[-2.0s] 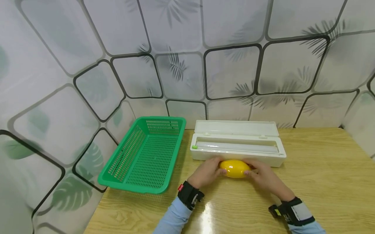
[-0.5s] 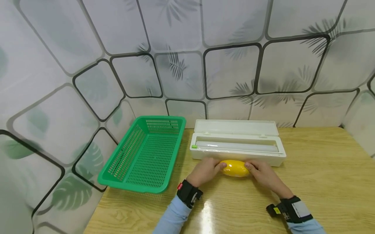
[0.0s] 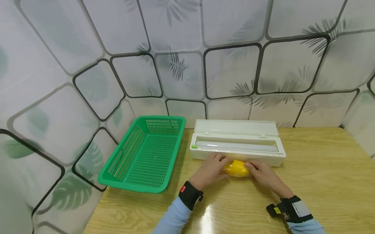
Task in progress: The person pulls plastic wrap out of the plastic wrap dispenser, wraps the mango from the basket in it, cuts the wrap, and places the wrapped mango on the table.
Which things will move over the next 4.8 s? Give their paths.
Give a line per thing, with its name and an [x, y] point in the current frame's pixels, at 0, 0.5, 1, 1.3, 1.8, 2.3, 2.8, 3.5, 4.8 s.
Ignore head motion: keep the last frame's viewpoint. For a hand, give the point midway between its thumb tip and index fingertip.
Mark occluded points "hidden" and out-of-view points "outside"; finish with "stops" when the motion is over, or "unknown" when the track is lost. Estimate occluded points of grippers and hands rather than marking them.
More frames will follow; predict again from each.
right hand: [244, 164] [241, 164] [237, 171] [240, 170] [242, 167] [243, 167] stops

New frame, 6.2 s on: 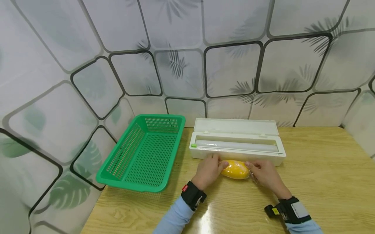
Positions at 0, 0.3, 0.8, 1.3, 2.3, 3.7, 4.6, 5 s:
right hand: [246, 167] [247, 168] [246, 164] [238, 170] [240, 166] [244, 167] [245, 171] [245, 172]

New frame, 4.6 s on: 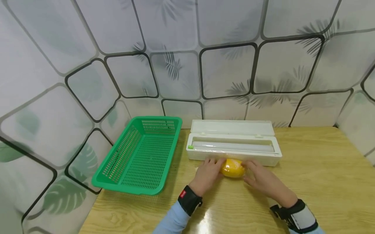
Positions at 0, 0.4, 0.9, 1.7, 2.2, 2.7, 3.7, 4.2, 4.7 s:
left hand: [223, 167] [224, 169] [223, 169] [224, 169] [224, 170] [224, 170] [217, 162] [207, 155] [221, 169]
right hand: [242, 172] [242, 173] [241, 171] [249, 163] [266, 158] [270, 157] [258, 161] [248, 165] [241, 171]

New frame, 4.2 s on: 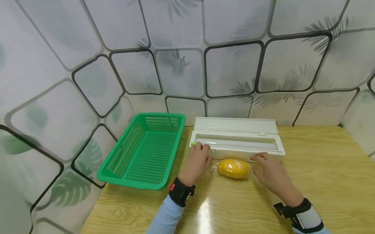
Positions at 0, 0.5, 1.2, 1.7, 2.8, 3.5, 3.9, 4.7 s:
yellow mango: [233, 168] [234, 168] [235, 167] [236, 167] [234, 170] [226, 175] stops
clear plastic wrap sheet: [233, 166] [235, 166] [236, 165] [236, 165] [234, 167] [211, 171] stops
left hand: [209, 153] [223, 166] [224, 167] [224, 166] [220, 156] [196, 144] [195, 144] [194, 148]
right hand: [251, 163] [244, 169] [245, 169] [244, 168] [245, 168] [220, 156] [199, 144] [193, 146]

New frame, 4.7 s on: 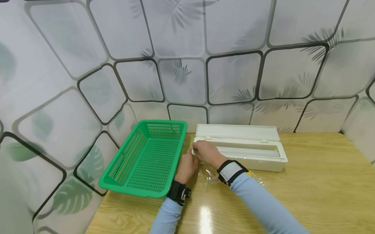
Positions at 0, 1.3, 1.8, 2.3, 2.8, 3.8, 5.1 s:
right hand: [196, 152] [200, 153] [205, 153] [206, 153] [208, 153] [210, 153] [213, 153]

